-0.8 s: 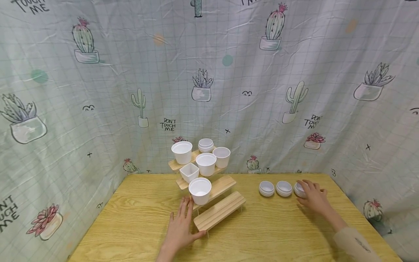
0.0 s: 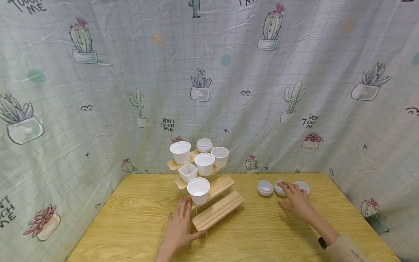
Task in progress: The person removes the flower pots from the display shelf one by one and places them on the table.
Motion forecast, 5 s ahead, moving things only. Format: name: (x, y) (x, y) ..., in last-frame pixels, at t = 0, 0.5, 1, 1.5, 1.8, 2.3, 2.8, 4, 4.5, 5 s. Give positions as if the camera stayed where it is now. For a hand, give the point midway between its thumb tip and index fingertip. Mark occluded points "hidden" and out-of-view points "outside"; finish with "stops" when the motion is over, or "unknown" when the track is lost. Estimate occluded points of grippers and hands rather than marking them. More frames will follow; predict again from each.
white round plastic flower pot: (198, 191) (198, 191) (198, 191) (198, 191) (198, 191) (198, 191) (197, 190) (206, 195) (226, 204) (258, 206)
right hand: (277, 194) (267, 195) (249, 198) (226, 197) (213, 194) (198, 191) (195, 191) (202, 197) (222, 204) (253, 206)

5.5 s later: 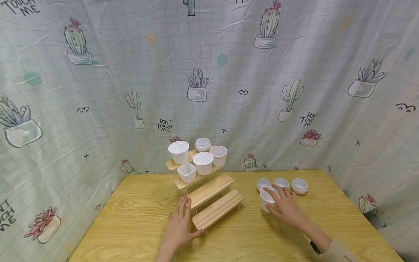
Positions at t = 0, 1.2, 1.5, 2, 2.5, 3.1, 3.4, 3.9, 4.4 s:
right hand: (264, 198) (264, 197) (265, 198) (265, 199) (260, 194) (243, 185) (233, 175) (223, 159) (216, 157)

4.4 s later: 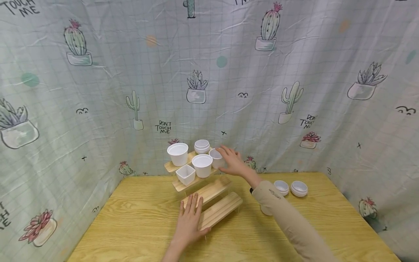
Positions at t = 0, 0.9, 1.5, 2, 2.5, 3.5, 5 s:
smaller white round flower pot: (217, 158) (219, 160) (227, 169) (236, 180) (247, 193) (279, 204) (291, 203)
right hand: (216, 159) (216, 159) (224, 169) (232, 180) (243, 193) (274, 205) (287, 204)

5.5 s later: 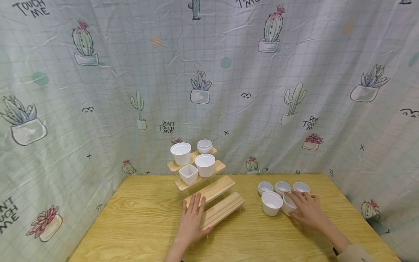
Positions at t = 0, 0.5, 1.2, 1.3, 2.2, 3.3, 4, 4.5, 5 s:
right hand: (286, 204) (284, 204) (284, 203) (284, 202) (266, 194) (234, 183) (215, 172) (203, 165) (199, 162)

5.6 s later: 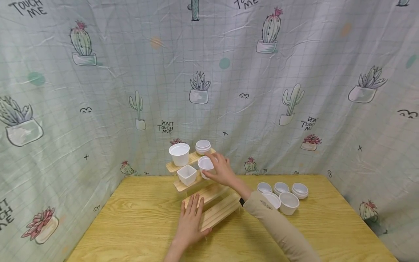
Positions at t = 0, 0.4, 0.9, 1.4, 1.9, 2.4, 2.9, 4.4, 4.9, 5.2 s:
white round plastic flower pot: (206, 167) (213, 170) (223, 178) (233, 187) (245, 193) (256, 197) (268, 201) (311, 201) (312, 202) (309, 202)
right hand: (202, 164) (209, 168) (218, 176) (228, 184) (239, 191) (250, 196) (263, 200) (305, 195) stops

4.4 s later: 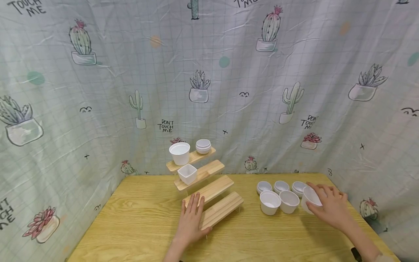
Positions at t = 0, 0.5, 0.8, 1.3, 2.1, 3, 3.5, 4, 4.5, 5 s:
right hand: (305, 194) (307, 195) (305, 197) (303, 198) (301, 199) (302, 195) (291, 192) (281, 189) (260, 188) (241, 187)

